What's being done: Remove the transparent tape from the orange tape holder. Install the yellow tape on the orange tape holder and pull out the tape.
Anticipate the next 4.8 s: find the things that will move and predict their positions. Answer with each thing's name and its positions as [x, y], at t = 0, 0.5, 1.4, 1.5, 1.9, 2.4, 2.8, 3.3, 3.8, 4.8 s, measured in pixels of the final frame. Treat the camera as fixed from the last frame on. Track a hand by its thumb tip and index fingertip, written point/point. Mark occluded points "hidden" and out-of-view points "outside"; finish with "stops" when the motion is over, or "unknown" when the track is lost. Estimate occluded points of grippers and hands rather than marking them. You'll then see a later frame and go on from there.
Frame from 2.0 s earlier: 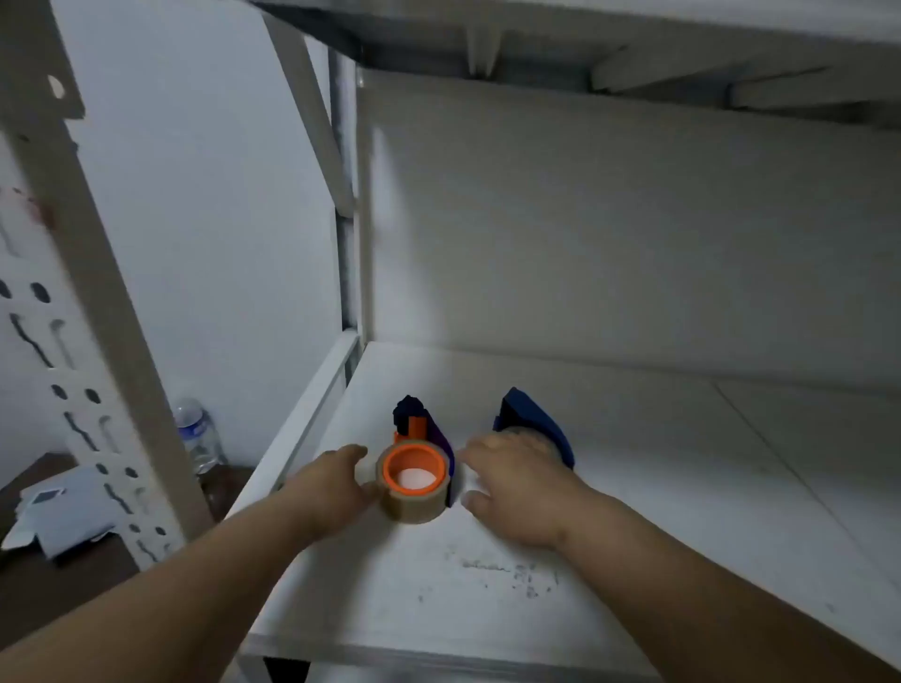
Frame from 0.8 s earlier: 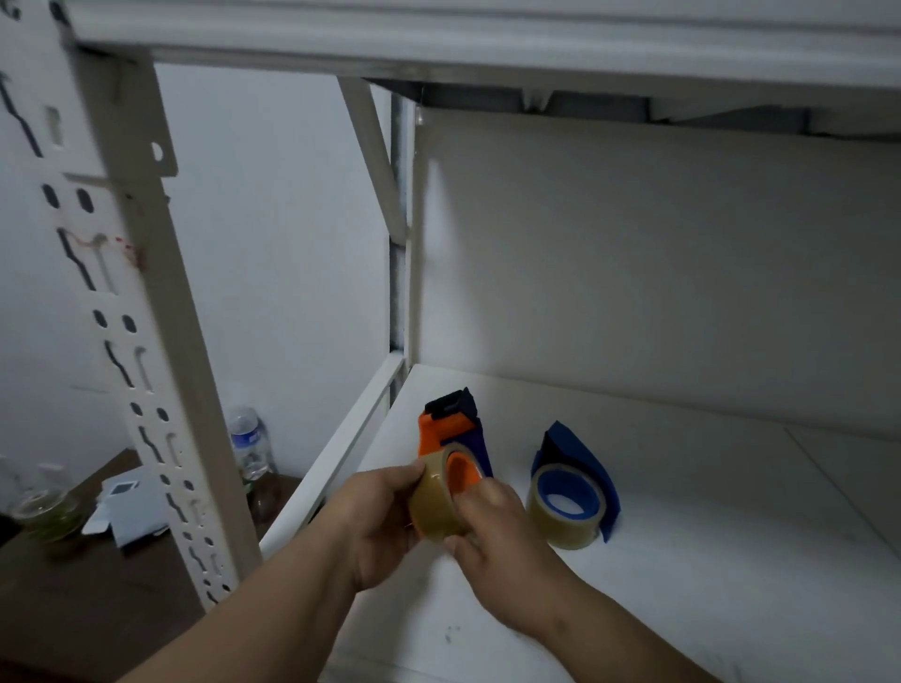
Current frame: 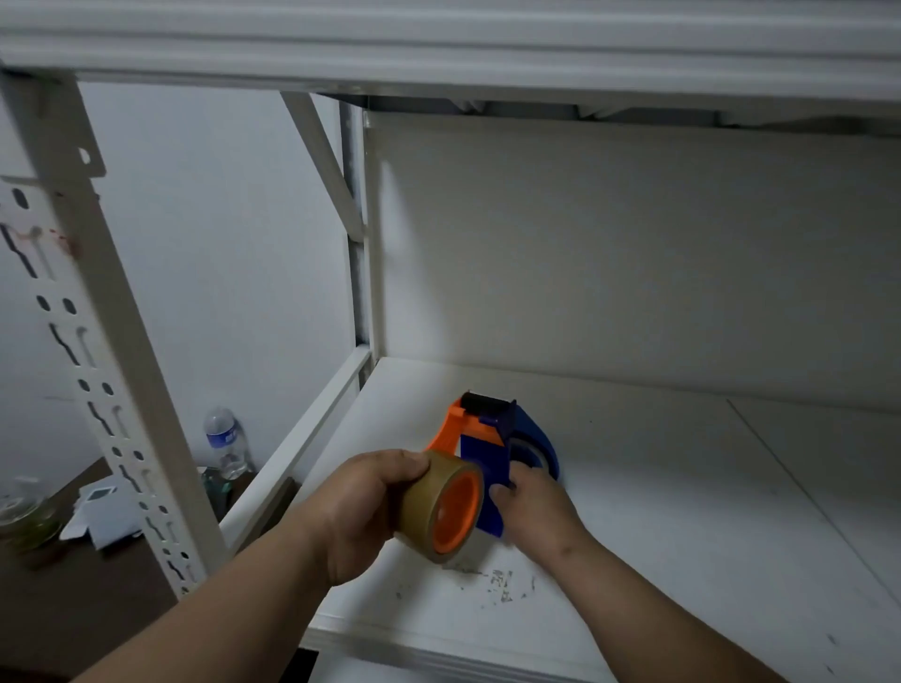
orange tape dispenser: [470, 459] [457, 427] [360, 433] [350, 426] [348, 412] [377, 380] [528, 417] [878, 525] outside outside
brownish transparent tape roll: [441, 507] [442, 487] [444, 479] [438, 469] [428, 460] [415, 457] stops
left hand: [421, 461]/[434, 471] [444, 449]/[445, 463] [354, 438]/[351, 443] [343, 434]/[339, 437] [333, 429]/[340, 426] [361, 402]/[368, 404] [511, 428]/[520, 439] [871, 534]/outside outside outside
right hand: [494, 481]/[493, 491] [478, 458]/[473, 473] [455, 523]/[442, 495] [451, 510]/[431, 480] [436, 481]/[418, 446] [408, 434]/[403, 421] [537, 468]/[524, 456] outside/[882, 589] outside outside

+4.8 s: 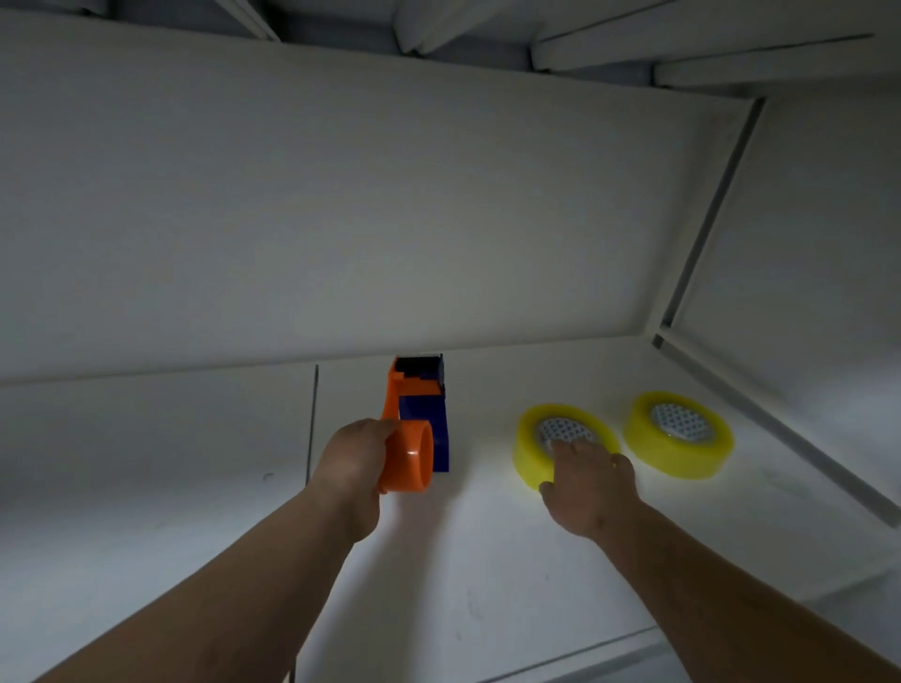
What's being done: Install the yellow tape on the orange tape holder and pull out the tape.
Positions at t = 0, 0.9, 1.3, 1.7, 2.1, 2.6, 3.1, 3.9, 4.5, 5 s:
orange tape dispenser: [414, 423] [403, 442] [394, 473] [373, 483] [282, 471] [124, 492] [122, 497] outside outside outside
yellow tape roll: [565, 444] [527, 448] [515, 490] [489, 495] [367, 501] [220, 548] [161, 564] [23, 641] outside outside
left hand: [394, 427]/[394, 424] [389, 447]/[382, 438] [391, 481]/[388, 482] [396, 498]/[401, 471] [322, 466]/[345, 451] [159, 570]/[205, 495] [64, 497]/[148, 483] outside/[90, 588] outside outside
right hand: [542, 476]/[553, 438] [549, 452]/[525, 441] [541, 489]/[505, 467] [501, 590]/[484, 498] [361, 623]/[356, 500] [138, 617]/[192, 512] [74, 649]/[132, 537] outside/[24, 611] outside outside

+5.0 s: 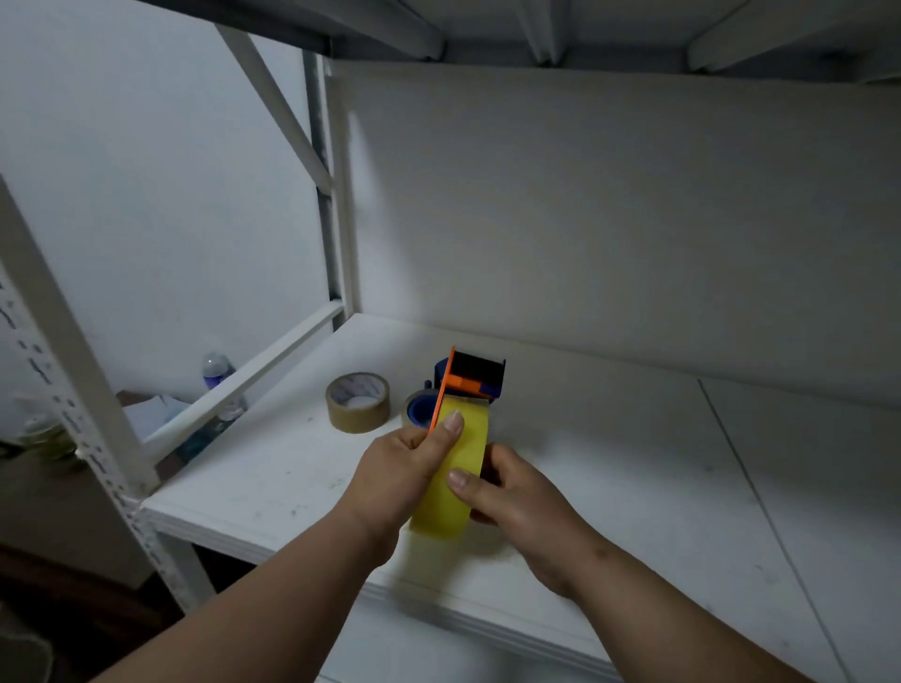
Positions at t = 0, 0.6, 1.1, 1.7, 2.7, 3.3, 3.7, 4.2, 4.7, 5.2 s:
orange tape dispenser: [466, 390] [383, 386] [360, 392] [358, 398] [355, 395] [356, 396] [358, 398] [354, 391] [342, 387] [349, 386]
yellow tape roll: [452, 468] [358, 460] [335, 468] [339, 474] [337, 468] [335, 469] [337, 470] [337, 463] stops
left hand: [461, 409]/[461, 455] [369, 435]/[390, 442] [342, 435]/[365, 447] [339, 446]/[363, 457] [336, 441]/[368, 447] [337, 449]/[355, 439] [342, 451]/[350, 445] [345, 442]/[349, 416] [348, 439]/[357, 385] [355, 418]/[364, 382]
right hand: [449, 469]/[447, 450] [344, 460]/[360, 445] [318, 467]/[338, 449] [380, 395]/[380, 375] [382, 416]/[373, 408] [376, 414]/[357, 409] [374, 417]/[366, 412] [381, 404]/[370, 410] [353, 399]/[365, 408] [373, 385]/[363, 395]

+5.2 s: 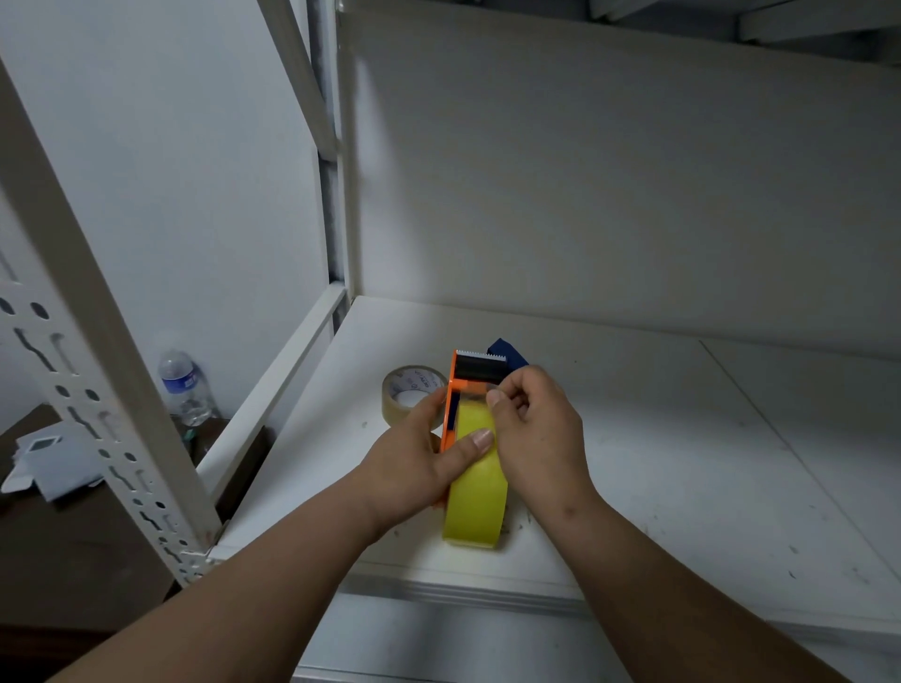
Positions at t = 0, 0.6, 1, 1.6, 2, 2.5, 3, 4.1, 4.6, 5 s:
orange tape dispenser: [467, 391] [467, 389] [448, 401] [454, 400] [449, 398] [450, 396] [456, 388] [476, 392] stops
left hand: [491, 428]/[476, 385] [486, 402]/[472, 388] [475, 441]/[469, 405] [482, 426]/[463, 390] [474, 422]/[457, 390] [473, 421]/[460, 389] [461, 405]/[472, 374] [497, 419]/[495, 411] [497, 420]/[494, 399] [496, 418]/[490, 407]
right hand: [494, 388]/[499, 403] [480, 383]/[483, 394] [481, 379]/[485, 396] [487, 378]/[491, 396] [473, 378]/[481, 391] [472, 371]/[483, 389] [468, 365]/[479, 377] [499, 383]/[502, 382] [501, 372]/[497, 373] [499, 374]/[495, 370]

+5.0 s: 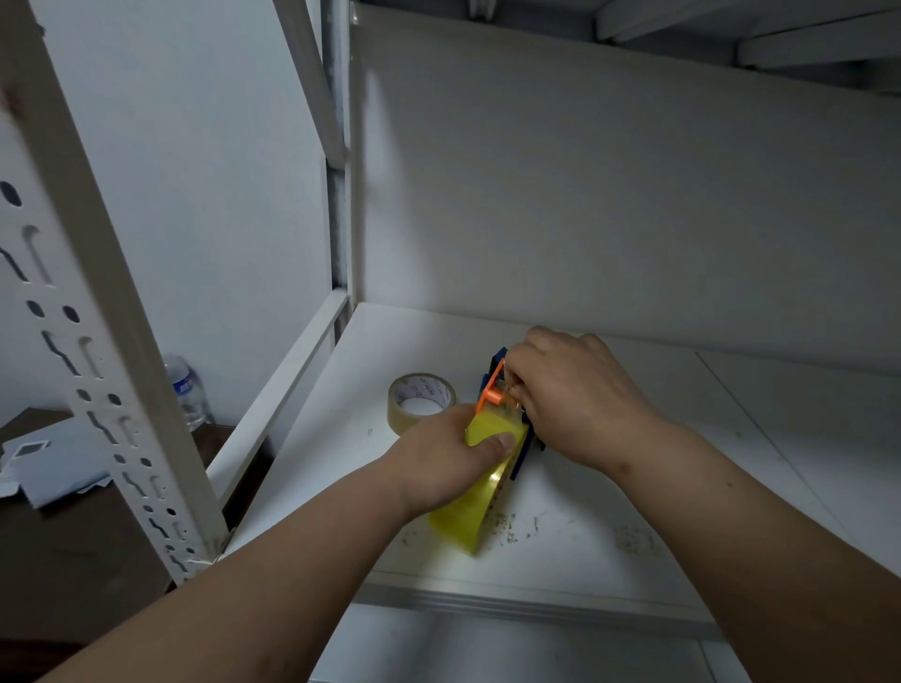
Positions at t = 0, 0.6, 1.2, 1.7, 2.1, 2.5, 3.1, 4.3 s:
orange tape dispenser: [491, 403] [498, 398] [502, 403] [497, 401] [506, 402] [497, 401] [500, 400] [510, 404]
left hand: [510, 427]/[501, 416] [527, 414]/[498, 421] [530, 413]/[498, 421] [520, 408]/[499, 415] [525, 411]/[502, 416] [532, 412]/[499, 417] [520, 409]/[502, 419] [524, 417]/[495, 427]
right hand: [513, 383]/[508, 379] [519, 387]/[511, 379] [528, 391]/[525, 387] [511, 374]/[515, 377] [529, 389]/[535, 392] [521, 382]/[512, 377] [537, 389]/[521, 382] [547, 374]/[544, 370]

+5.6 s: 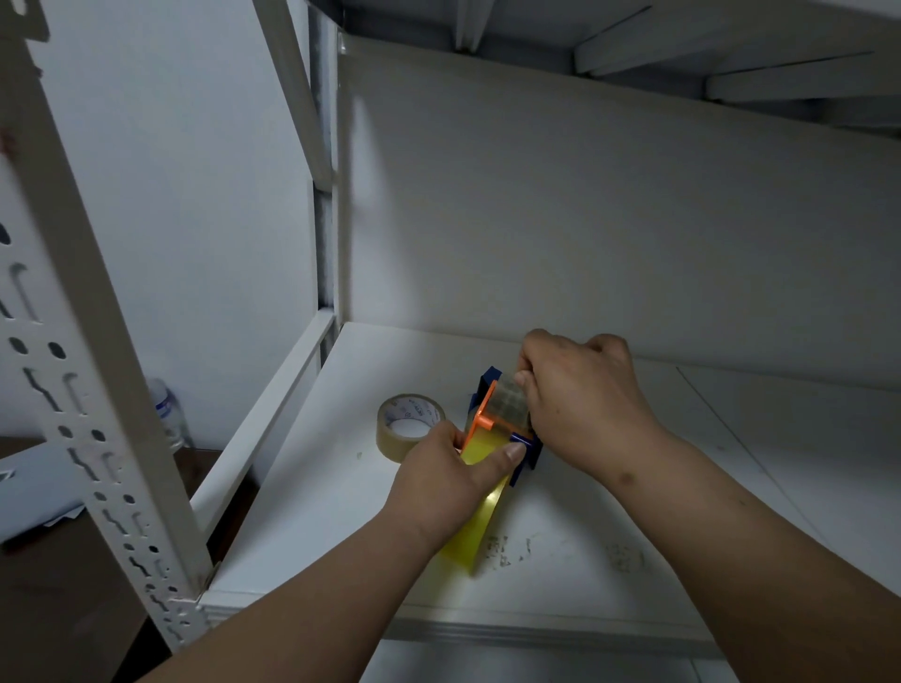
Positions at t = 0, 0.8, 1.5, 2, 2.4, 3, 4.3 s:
orange tape dispenser: [493, 428] [493, 438] [493, 446] [489, 451] [494, 448] [485, 453] [452, 493]
yellow tape roll: [476, 501] [473, 509] [475, 516] [477, 522] [479, 520] [471, 522] [452, 543]
left hand: [517, 436]/[475, 450] [509, 458]/[478, 451] [508, 464]/[475, 455] [497, 444]/[470, 463] [502, 470]/[477, 461] [493, 472]/[471, 467] [457, 542]/[447, 484]
right hand: [529, 374]/[524, 369] [518, 351]/[530, 362] [533, 359]/[539, 365] [525, 346]/[537, 355] [527, 332]/[538, 342] [532, 327]/[539, 337] [467, 440]/[467, 440]

